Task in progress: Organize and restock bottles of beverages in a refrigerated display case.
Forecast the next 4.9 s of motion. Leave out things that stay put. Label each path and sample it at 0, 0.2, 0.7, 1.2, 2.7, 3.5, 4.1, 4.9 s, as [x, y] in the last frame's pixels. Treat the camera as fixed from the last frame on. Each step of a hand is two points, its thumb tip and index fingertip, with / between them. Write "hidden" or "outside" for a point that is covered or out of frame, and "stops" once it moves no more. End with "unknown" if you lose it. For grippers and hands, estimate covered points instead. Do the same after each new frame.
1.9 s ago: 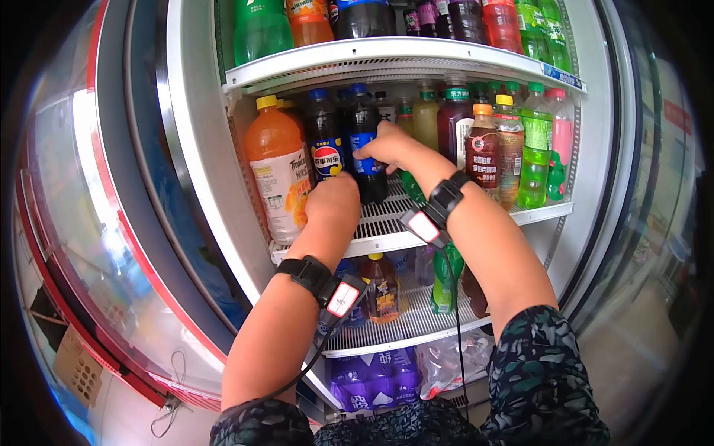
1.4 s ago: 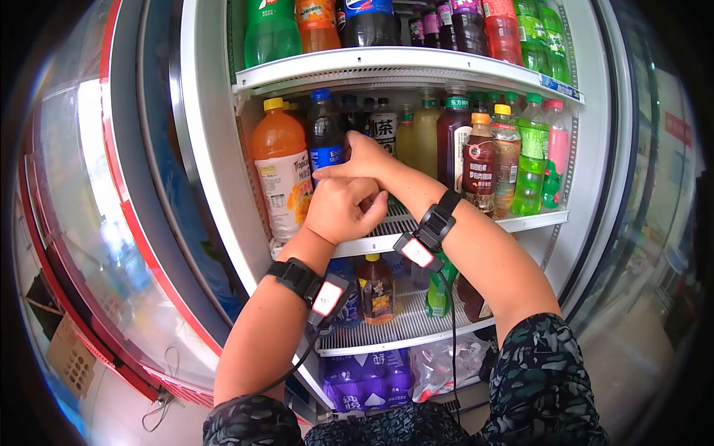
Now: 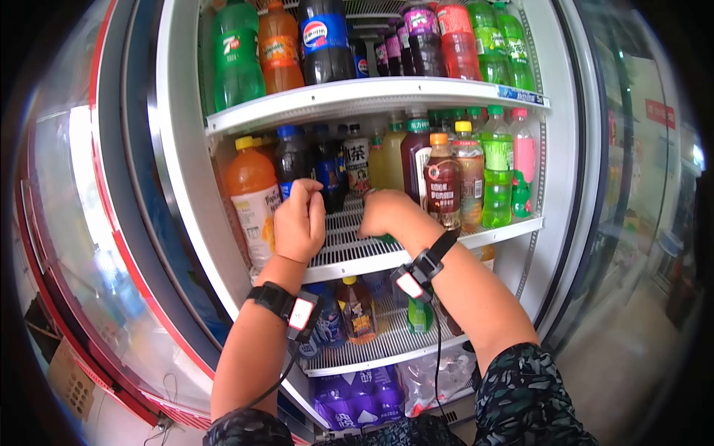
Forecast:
green 7up bottle: [386, 232] [379, 222] [360, 199] [356, 201] [364, 196] [372, 193] [380, 194] [368, 204]
left hand: [314, 186]/[315, 180] [317, 188]/[317, 182] [322, 190]/[320, 182] [320, 189]/[318, 181] [322, 189]/[322, 185] [321, 188]/[322, 184] [321, 188]/[322, 183] [305, 183]/[302, 175]
right hand: [356, 228]/[374, 205] [368, 219]/[366, 208] [370, 226]/[362, 205] [366, 230]/[360, 198] [369, 223]/[367, 200] [370, 221]/[370, 200] [375, 217]/[378, 204] [364, 200]/[387, 181]

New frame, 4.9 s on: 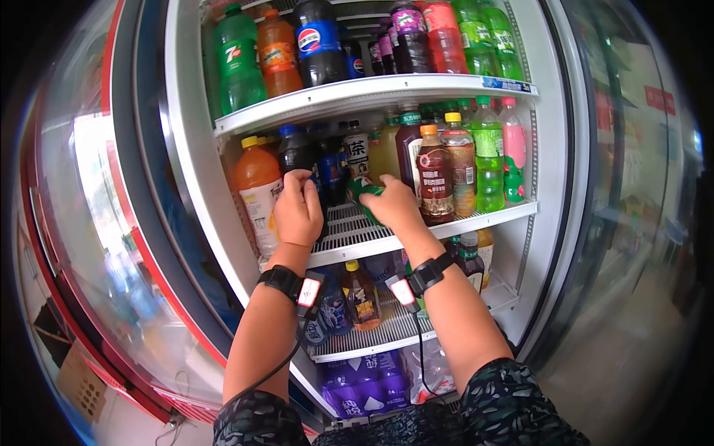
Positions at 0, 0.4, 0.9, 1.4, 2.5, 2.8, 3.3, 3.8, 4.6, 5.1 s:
green 7up bottle: [367, 197] [360, 174] [339, 176] [331, 167] [330, 164] [330, 164] [330, 164] [330, 164] [330, 164] hidden
left hand: [308, 180]/[305, 173] [314, 179]/[311, 171] [309, 179]/[303, 171] [311, 180]/[306, 171] [336, 194]/[334, 190] [346, 207]/[348, 203] [345, 209]/[346, 207] [349, 212]/[349, 209] [356, 223]/[356, 211] [353, 232]/[360, 222]
right hand: [363, 194]/[385, 176] [370, 175]/[357, 174] [330, 198]/[344, 173] [328, 193]/[331, 186] [361, 228]/[379, 234] [358, 228]/[378, 234] [358, 226]/[378, 234] [361, 232]/[380, 239] [357, 242]/[375, 220] [361, 233]/[376, 217]

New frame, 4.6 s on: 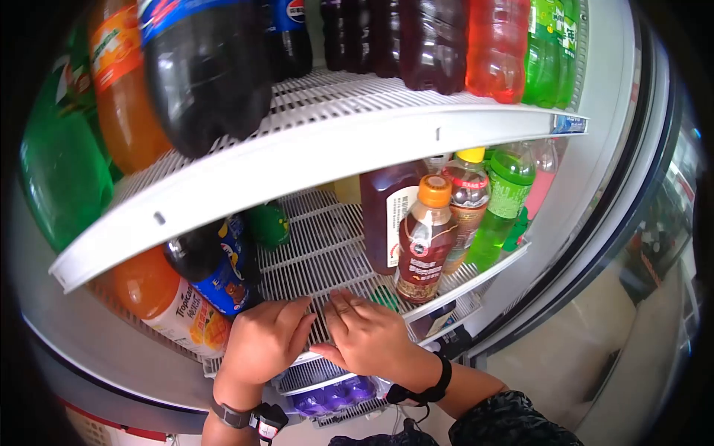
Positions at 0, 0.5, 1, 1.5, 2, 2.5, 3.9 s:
left hand: [307, 317]/[306, 301] [303, 317]/[310, 300] outside unknown
right hand: [315, 343]/[332, 301] [319, 339]/[334, 300] [371, 433]/[374, 404] outside/[439, 427] unknown

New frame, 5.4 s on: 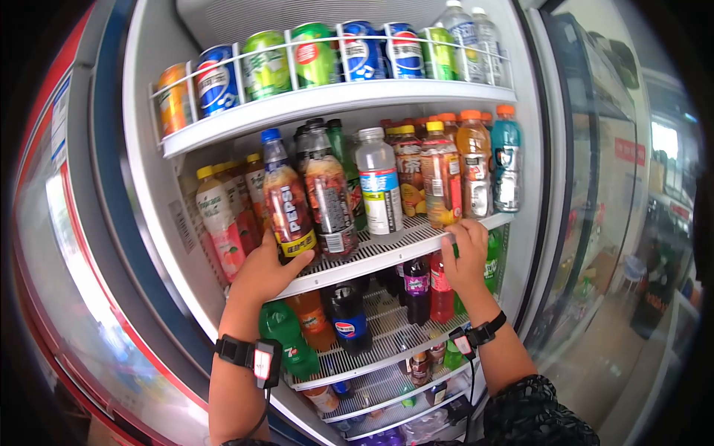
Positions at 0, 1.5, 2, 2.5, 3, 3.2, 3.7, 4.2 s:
right hand: [444, 238]/[451, 226] [410, 161]/[395, 166] [386, 155]/[359, 181] [376, 156]/[350, 190] [374, 161]/[351, 192] [373, 159]/[349, 192] [381, 157]/[350, 186] [347, 221]/[355, 178]

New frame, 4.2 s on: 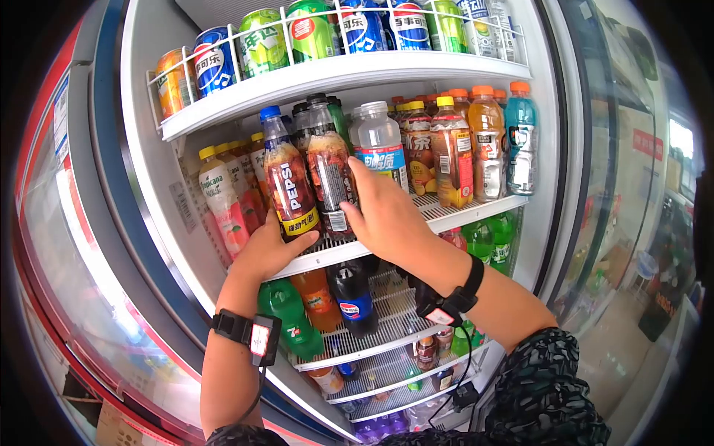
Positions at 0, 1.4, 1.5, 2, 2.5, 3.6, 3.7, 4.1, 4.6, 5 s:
clear electrolyte drink bottle: [379, 156] [380, 163] [379, 163] [382, 162] [385, 159] [389, 163] [385, 163] [377, 162] [393, 163] [387, 162]
left hand: [317, 233]/[283, 205] [311, 231]/[284, 206] [307, 225]/[276, 195] [406, 159]/[382, 160] [407, 174]/[389, 171] [410, 199]/[393, 180] [410, 200]/[393, 182] [411, 193]/[395, 182] [406, 189]/[386, 181] [403, 187]/[381, 179]
right hand: [349, 199]/[357, 154] [375, 201]/[393, 161] [377, 202]/[397, 162] [382, 212]/[399, 156] [383, 209]/[396, 153] [384, 202]/[381, 171] [384, 201]/[378, 172] [380, 200]/[395, 162] [400, 149]/[386, 161] [413, 139]/[397, 159]

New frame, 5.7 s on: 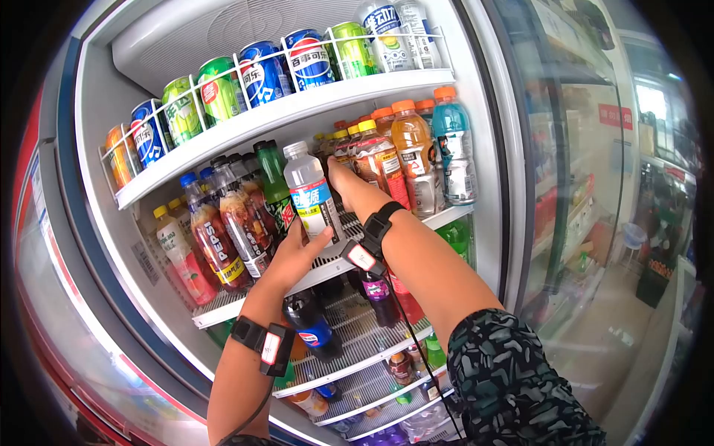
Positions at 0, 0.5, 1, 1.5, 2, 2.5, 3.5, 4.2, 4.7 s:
left hand: [326, 224]/[314, 214] [329, 227]/[315, 215] [330, 227]/[319, 217] [328, 227]/[320, 216] [331, 242]/[324, 225] [328, 238]/[322, 220] [337, 237]/[304, 222] [330, 237]/[297, 220] [331, 235]/[303, 224]
right hand: [329, 150]/[327, 172] [329, 160]/[333, 178] [326, 132]/[320, 155] [337, 197]/[346, 215] [332, 233]/[350, 241] [338, 234]/[349, 239] [311, 146]/[301, 162] [318, 156]/[308, 173] [318, 135]/[295, 156]

